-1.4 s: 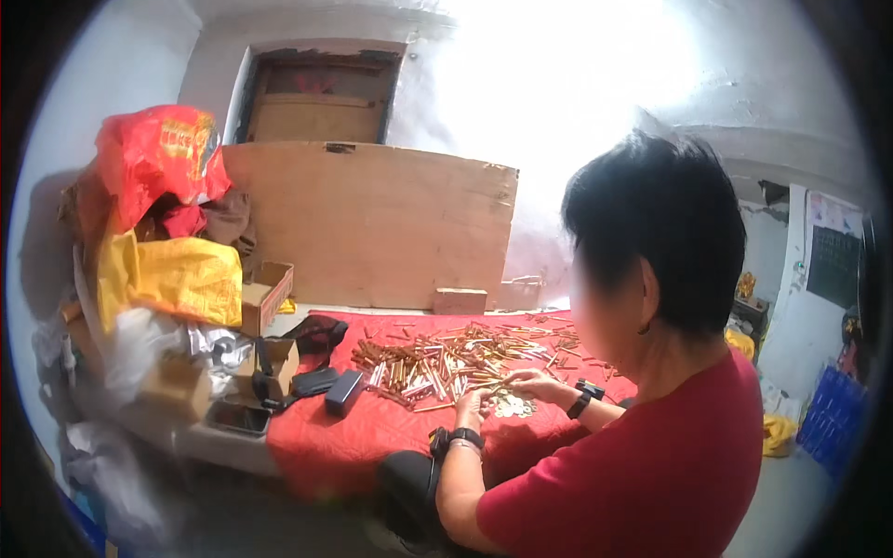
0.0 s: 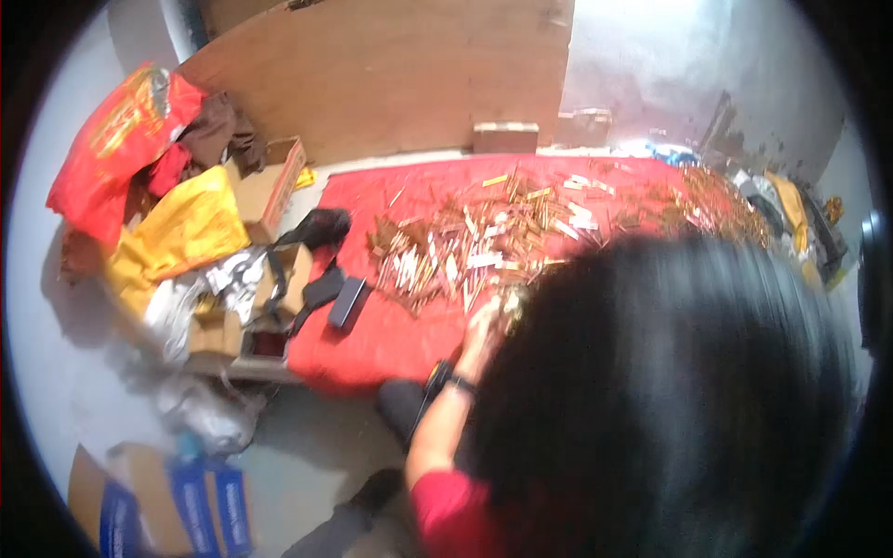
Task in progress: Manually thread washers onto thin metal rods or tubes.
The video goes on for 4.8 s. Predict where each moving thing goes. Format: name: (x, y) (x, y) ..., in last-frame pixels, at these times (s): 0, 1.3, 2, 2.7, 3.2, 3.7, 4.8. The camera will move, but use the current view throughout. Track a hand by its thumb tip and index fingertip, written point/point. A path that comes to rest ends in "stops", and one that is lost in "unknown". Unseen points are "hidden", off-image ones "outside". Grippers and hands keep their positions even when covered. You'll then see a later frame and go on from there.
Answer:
left hand: (498, 315)/(501, 308) (510, 314)/(514, 318) stops
right hand: (546, 311)/(535, 306) (530, 307)/(529, 303) (529, 311)/(524, 309) (528, 310)/(525, 305) (526, 300)/(518, 295) (527, 295)/(519, 277) (518, 295)/(512, 290)

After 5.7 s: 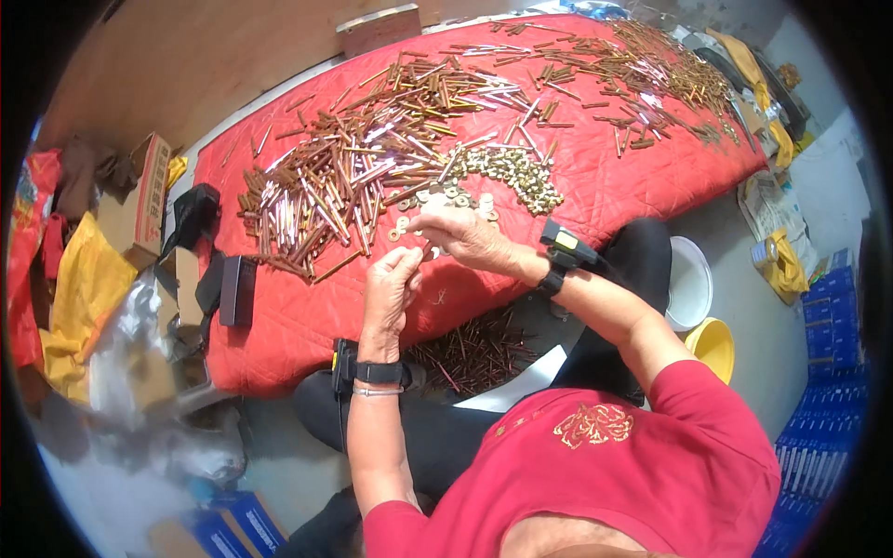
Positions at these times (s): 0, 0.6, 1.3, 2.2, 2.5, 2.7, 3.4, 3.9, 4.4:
copper-colored threaded rod: (338, 266) (338, 266) (338, 266) (350, 249) (348, 248) (342, 247) (356, 241) (367, 241) (385, 238)
left hand: (418, 252)/(426, 257) (423, 252)/(432, 257) (301, 255)/(290, 265) (350, 248)/(344, 240) (350, 247)/(345, 238) (343, 246)/(338, 239) (351, 242)/(348, 237) (360, 242)/(358, 236) (373, 244)/(377, 234)
right hand: (425, 231)/(415, 225) (437, 243)/(420, 232) (382, 269)/(380, 265) (433, 246)/(417, 240) (417, 248)/(411, 246) (401, 248)/(399, 245) (407, 240)/(396, 231) (409, 239)/(398, 233) (420, 194)/(416, 184)

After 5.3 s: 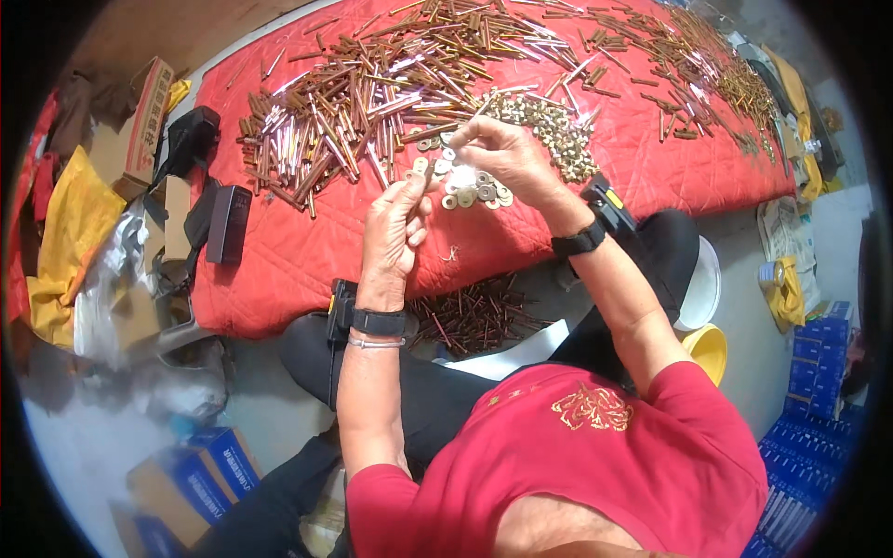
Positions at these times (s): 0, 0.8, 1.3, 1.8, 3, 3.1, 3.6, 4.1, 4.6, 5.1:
copper-colored threaded rod: (427, 179) (443, 187) (449, 192) (447, 187) (443, 184) (446, 181) (441, 187) (440, 184) (440, 182) (444, 209)
small brass nut: (448, 153) (453, 172) (461, 177) (455, 171) hidden hidden hidden hidden hidden (467, 175)
left hand: (412, 176)/(430, 184) (429, 185)/(435, 199) (438, 188)/(449, 203) (436, 191)/(448, 207) (435, 187)/(437, 194) (438, 189)/(440, 196) (432, 188)/(434, 194) (434, 186)/(437, 197) (435, 183)/(438, 200) (402, 173)/(416, 180)
right hand: (461, 154)/(456, 145) (455, 172)/(461, 171) (465, 173)/(462, 172) (463, 179)/(457, 176) (451, 160)/(440, 142) (444, 156)/(433, 136) (439, 165)/(431, 145) (453, 160)/(440, 140) (452, 167)/(443, 150) (463, 169)/(451, 155)

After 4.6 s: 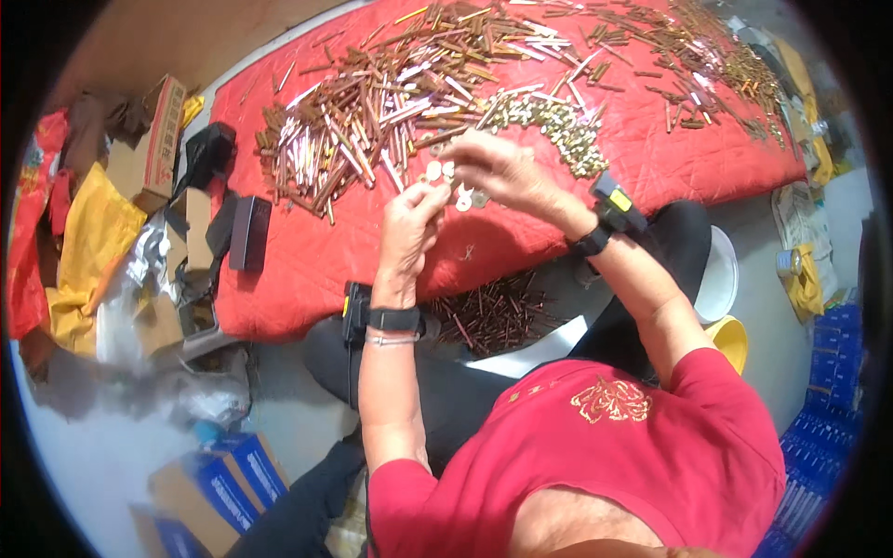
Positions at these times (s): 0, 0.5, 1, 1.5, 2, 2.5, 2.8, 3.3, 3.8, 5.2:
copper-colored threaded rod: (449, 187) (454, 212) (484, 116) (484, 116) (484, 116) (484, 116) (484, 116) hidden hidden hidden
copper-colored threaded rod: hidden hidden hidden hidden hidden (324, 172) (333, 171) (345, 177) (356, 180) (385, 181)
left hand: (444, 188)/(448, 204) (412, 180)/(426, 186) (325, 196)/(316, 184) (347, 184)/(332, 169) (348, 179)/(330, 176) (327, 175)/(329, 178) (339, 172)/(342, 169) (356, 181)/(356, 175) (356, 178)/(358, 176) (379, 181)/(381, 174)
right hand: (458, 172)/(449, 156) (469, 172)/(457, 160) (514, 109)/(506, 94) (500, 60)/(498, 51) (508, 88)/(505, 75) (510, 154)/(486, 145) (473, 177)/(456, 167) (424, 133)/(413, 132) (440, 167)/(444, 164) (475, 210)/(471, 206)

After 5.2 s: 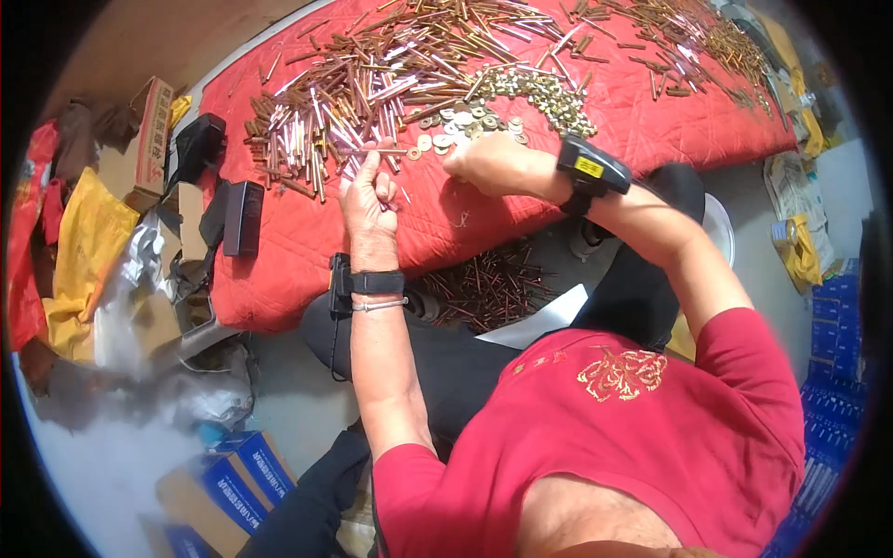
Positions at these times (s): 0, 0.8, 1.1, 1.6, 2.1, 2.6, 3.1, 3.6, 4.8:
copper-colored threaded rod: (377, 151) (397, 143) (404, 147) (400, 166) (411, 157) (430, 155) (431, 164) (432, 168) (452, 154)
flat metal washer: hidden (422, 139) (428, 148) (411, 186) (405, 197) (417, 197) (409, 202) (409, 205) hidden
small brass nut: hidden hidden hidden hidden hidden (450, 117) (456, 128) (458, 134) (463, 136)
left hand: (371, 151)/(372, 144) (372, 146)/(381, 140) (385, 147)/(393, 144) (388, 156)/(404, 152) (393, 147)/(420, 146) (423, 153)/(428, 149) (420, 154)/(447, 158) (427, 157)/(453, 163) (442, 160)/(448, 164)
right hand: (468, 177)/(464, 173) (435, 142)/(424, 137) (431, 149)/(430, 142) (482, 92)/(480, 86) (510, 94)/(509, 89) (459, 114)/(454, 114) (464, 123)/(453, 119) (467, 130)/(457, 126) (468, 131)/(462, 128)

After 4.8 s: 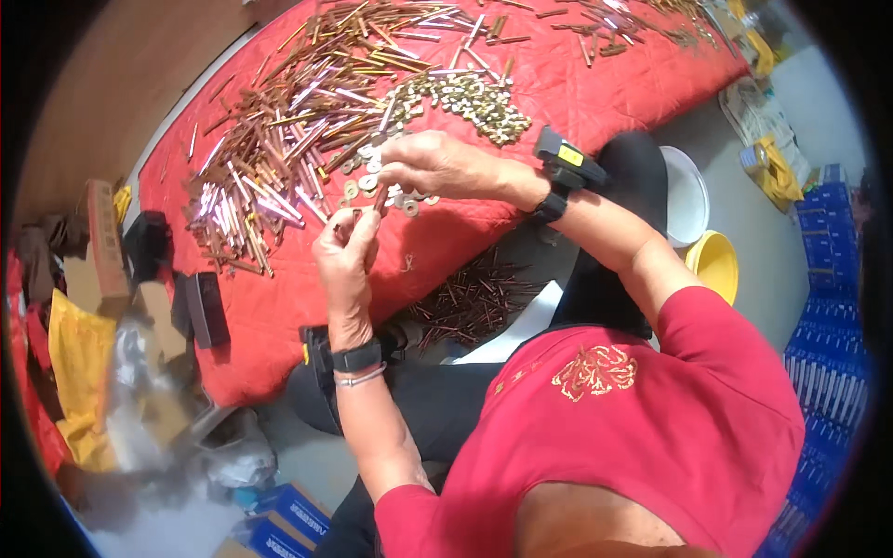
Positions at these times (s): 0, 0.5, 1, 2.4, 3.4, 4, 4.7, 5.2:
copper-colored threaded rod: (378, 204) (377, 207) (370, 204) (382, 202) (389, 233) (383, 40) hidden hidden
copper-colored threaded rod: hidden hidden hidden hidden hidden (323, 217) (351, 204) (309, 242)
left hand: (370, 212)/(378, 214) (366, 207)/(381, 206) (365, 206)/(377, 204) (375, 203)/(386, 205) (332, 204)/(360, 207) (332, 205)/(337, 204) (356, 203)/(356, 204) (292, 231)/(307, 219)
right hand: (387, 177)/(381, 172) (363, 169)/(355, 162) (372, 166)/(357, 156) (378, 173)/(366, 170) (411, 210)/(398, 213) (397, 57)/(398, 51) (386, 194)/(385, 188) (366, 193)/(364, 189)

